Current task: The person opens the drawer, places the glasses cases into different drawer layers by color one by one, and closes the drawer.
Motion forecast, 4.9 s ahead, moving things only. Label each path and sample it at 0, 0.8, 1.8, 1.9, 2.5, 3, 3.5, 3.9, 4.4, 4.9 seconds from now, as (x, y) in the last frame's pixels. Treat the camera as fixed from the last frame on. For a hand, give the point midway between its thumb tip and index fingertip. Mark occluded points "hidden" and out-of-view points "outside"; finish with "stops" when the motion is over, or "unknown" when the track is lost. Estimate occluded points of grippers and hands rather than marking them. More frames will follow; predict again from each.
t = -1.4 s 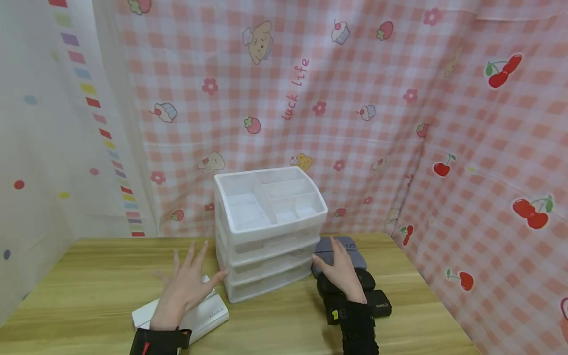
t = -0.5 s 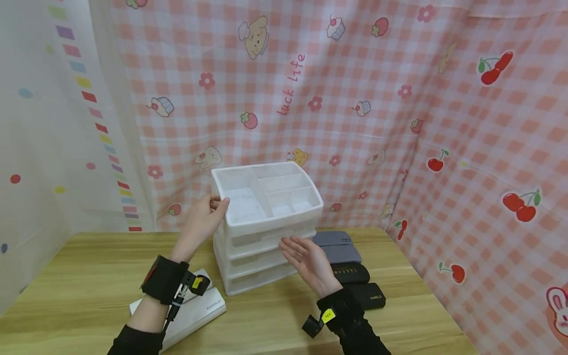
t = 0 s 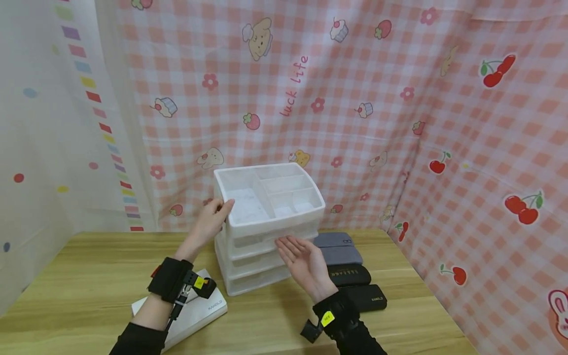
clear plastic upper drawer: (274, 239) (285, 255) (290, 269) stops
black rectangular glasses case: (358, 299) (358, 299) (358, 299) (353, 301) (354, 301) (356, 305) (375, 275) (383, 242) (351, 224) (288, 249)
right hand: (291, 235) (304, 258) (334, 282) (337, 287) (350, 296) (353, 299) (373, 271) (380, 239) (348, 222) (289, 244)

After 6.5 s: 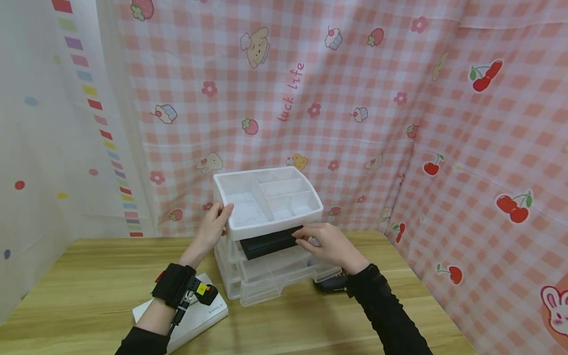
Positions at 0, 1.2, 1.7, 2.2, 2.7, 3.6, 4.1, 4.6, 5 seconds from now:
black oval glasses case with gold lettering: (336, 282) (341, 280) (339, 281) (340, 281) (344, 276) (368, 231) (343, 221) (307, 235) (290, 247)
right hand: (294, 238) (337, 267) (335, 273) (334, 272) (340, 269) (365, 229) (340, 220) (305, 232) (289, 245)

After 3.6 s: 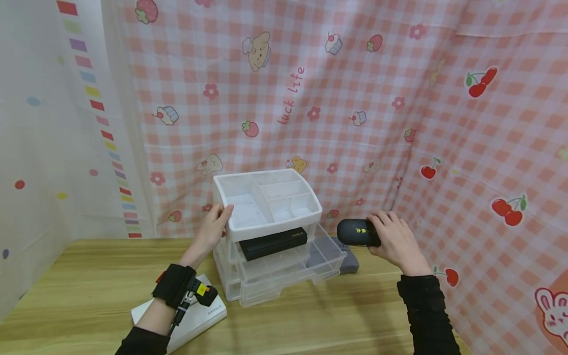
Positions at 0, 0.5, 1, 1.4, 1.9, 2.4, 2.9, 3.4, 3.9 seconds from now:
black oval glasses case with gold lettering: (367, 233) (342, 222) (307, 236) (290, 248) (285, 257) (285, 259) (286, 259) (265, 237) (265, 237)
right hand: (363, 231) (339, 221) (304, 233) (289, 246) (284, 254) (285, 256) (293, 252) (300, 268) (291, 273)

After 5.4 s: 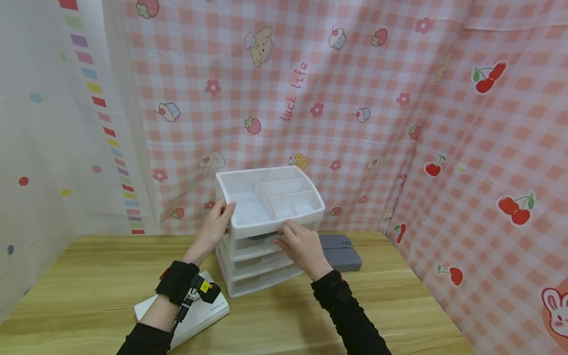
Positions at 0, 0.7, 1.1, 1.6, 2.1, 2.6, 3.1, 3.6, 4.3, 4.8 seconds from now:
clear plastic middle drawer: (272, 262) (272, 262) (272, 262) (273, 264) (278, 272) (283, 282) (287, 286) stops
right hand: (276, 236) (285, 248) (283, 250) (283, 254) (287, 265) (294, 285) (300, 298) (329, 280) (331, 258) (329, 258)

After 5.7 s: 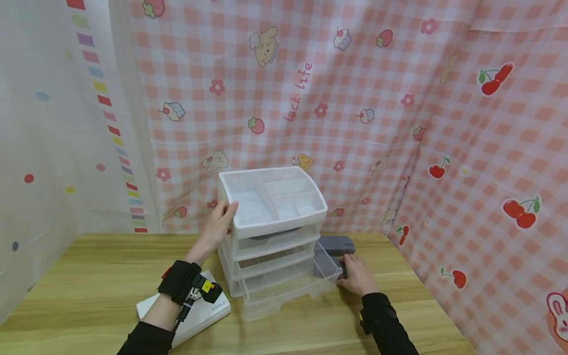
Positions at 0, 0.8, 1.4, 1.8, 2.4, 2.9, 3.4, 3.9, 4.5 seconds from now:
plain gray glasses case: (337, 264) (356, 243) (330, 241) (304, 252) (284, 267) (282, 274) (280, 270) (281, 265) (280, 260)
right hand: (334, 268) (352, 243) (328, 241) (304, 252) (286, 267) (284, 272) (284, 270) (280, 276) (278, 268)

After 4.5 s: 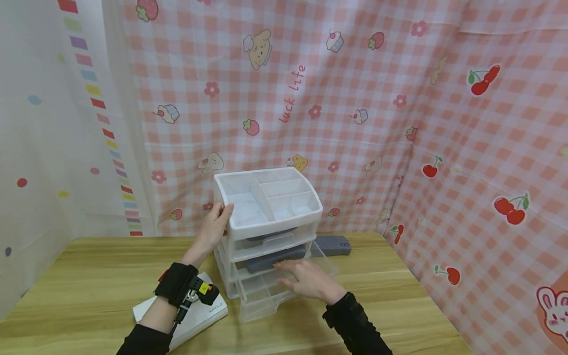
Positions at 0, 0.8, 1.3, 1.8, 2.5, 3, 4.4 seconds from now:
gray glasses case with dark logo: (331, 246) (331, 246) (331, 246) (330, 245) (331, 245) (333, 248) (331, 264)
right hand: (274, 268) (302, 247) (323, 236) (322, 247) (317, 249) (319, 249) (327, 264)

